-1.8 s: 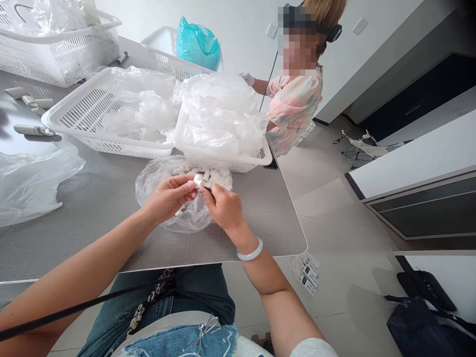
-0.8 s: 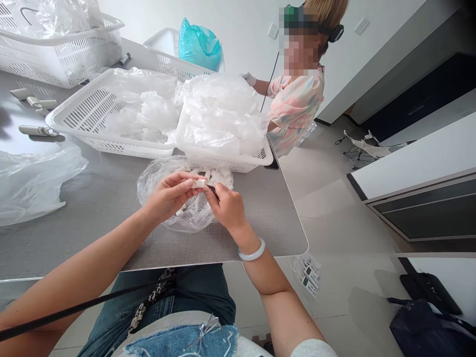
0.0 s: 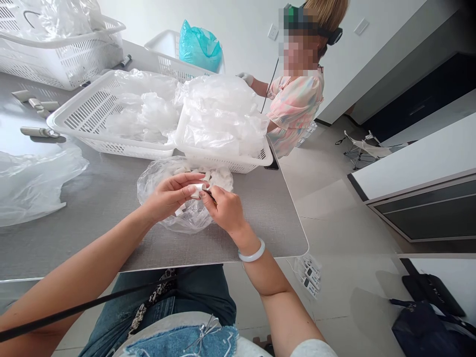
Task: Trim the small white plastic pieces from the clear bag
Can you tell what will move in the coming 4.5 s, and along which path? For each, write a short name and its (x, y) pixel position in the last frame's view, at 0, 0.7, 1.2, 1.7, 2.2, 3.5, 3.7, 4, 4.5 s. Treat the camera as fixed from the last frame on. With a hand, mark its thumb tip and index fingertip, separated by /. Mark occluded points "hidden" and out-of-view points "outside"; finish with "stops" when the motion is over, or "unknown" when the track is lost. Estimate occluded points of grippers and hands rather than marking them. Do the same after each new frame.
yellow utility knife: (213, 198) (213, 199) (214, 201) (221, 212) (215, 199) (224, 204) (219, 195) (213, 196) (216, 201)
right hand: (199, 192)/(207, 200) (197, 194)/(208, 203) (196, 193)/(208, 202) (199, 187)/(209, 207) (196, 193)/(208, 199) (191, 197)/(205, 203) (198, 190)/(210, 198) (196, 191)/(208, 199) (193, 197)/(207, 199)

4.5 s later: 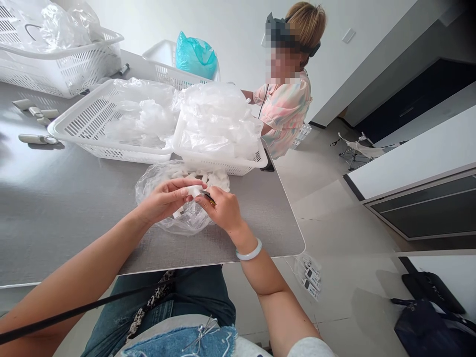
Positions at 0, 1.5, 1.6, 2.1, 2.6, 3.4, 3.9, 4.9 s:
yellow utility knife: (213, 202) (220, 213) stops
small white plastic fitting: (195, 190) (185, 188) (185, 189) (166, 172) (169, 182) (171, 177) (154, 177) (165, 172)
left hand: (192, 191)/(201, 184) (186, 191)/(190, 192) (185, 191)/(191, 193) (174, 178)/(177, 175) (171, 188)/(169, 181) (167, 190)/(170, 168) (141, 180)/(157, 171) (162, 169)/(166, 176)
right hand: (190, 199)/(205, 201) (203, 197)/(191, 208) (199, 197)/(189, 208) (198, 172)/(184, 175) (191, 190)/(171, 171) (173, 184)/(179, 177) (179, 176)/(167, 169) (167, 173)/(165, 166)

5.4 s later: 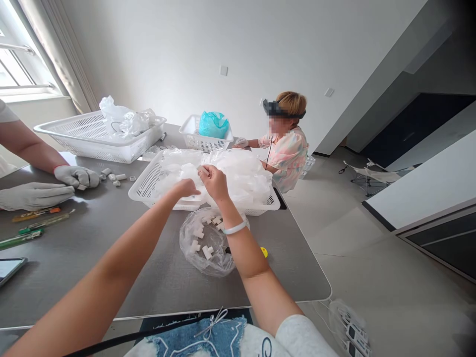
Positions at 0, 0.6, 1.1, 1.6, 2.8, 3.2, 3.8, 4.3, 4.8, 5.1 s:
small white plastic fitting: hidden hidden hidden hidden hidden hidden hidden (206, 237) (213, 230) (216, 230)
thin translucent plastic bag: (192, 181) (193, 185) (210, 201) (216, 212) (251, 170) (249, 173) (245, 177) (239, 176) stops
right hand: (198, 172)/(196, 171) (199, 179)/(196, 178) (226, 193)/(223, 194) (202, 231)/(202, 227) (275, 166)/(266, 164) unknown

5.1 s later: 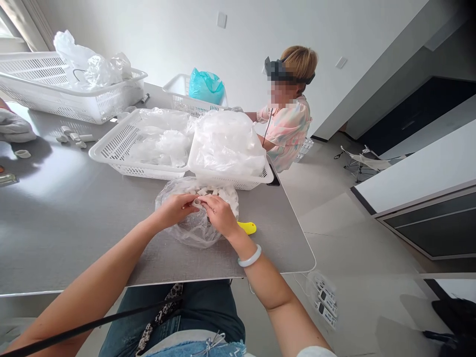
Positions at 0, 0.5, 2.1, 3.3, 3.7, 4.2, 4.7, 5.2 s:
small white plastic fitting: (198, 201) (201, 200) (194, 191) (197, 198) (201, 201) (200, 201) (200, 197) (197, 194)
left hand: (198, 207)/(196, 209) (200, 204)/(204, 204) (201, 194)/(200, 188) (203, 199)/(198, 196) (203, 202)/(202, 201) (206, 204)/(203, 202) (199, 198)/(202, 197) (197, 195)/(199, 192)
right hand: (202, 203)/(193, 200) (202, 211)/(194, 220) (210, 200)/(202, 201) (208, 199)/(201, 198) (204, 199)/(199, 203) (203, 201)/(201, 207) (209, 204)/(195, 201) (212, 203)/(201, 203)

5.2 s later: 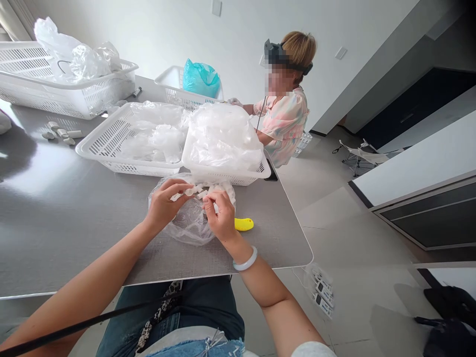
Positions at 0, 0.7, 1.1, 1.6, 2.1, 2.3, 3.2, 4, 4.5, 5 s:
yellow utility knife: (235, 224) (235, 224) (235, 224) (235, 224) (235, 224) (224, 222) (218, 198) (214, 205) (215, 202) (220, 207)
left hand: (191, 193)/(194, 189) (190, 192)/(196, 192) (195, 199)/(199, 195) (198, 201)/(199, 196) (193, 195)/(198, 196) (191, 193)/(190, 189) (195, 196)/(196, 190) stops
right hand: (206, 200)/(196, 200) (200, 207)/(189, 211) (201, 196)/(197, 195) (205, 205)/(195, 215) (208, 193)/(201, 193) (215, 208)/(212, 204) (205, 194)/(203, 195) (195, 197)/(206, 209) stops

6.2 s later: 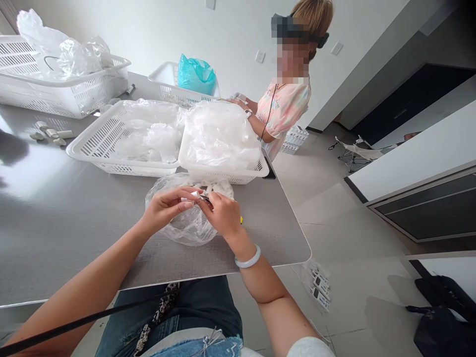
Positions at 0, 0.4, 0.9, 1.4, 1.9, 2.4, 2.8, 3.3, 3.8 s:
left hand: (194, 204)/(198, 203) (195, 208)/(199, 193) (196, 207)/(199, 194) (196, 204)/(198, 197) (194, 200)/(198, 194) stops

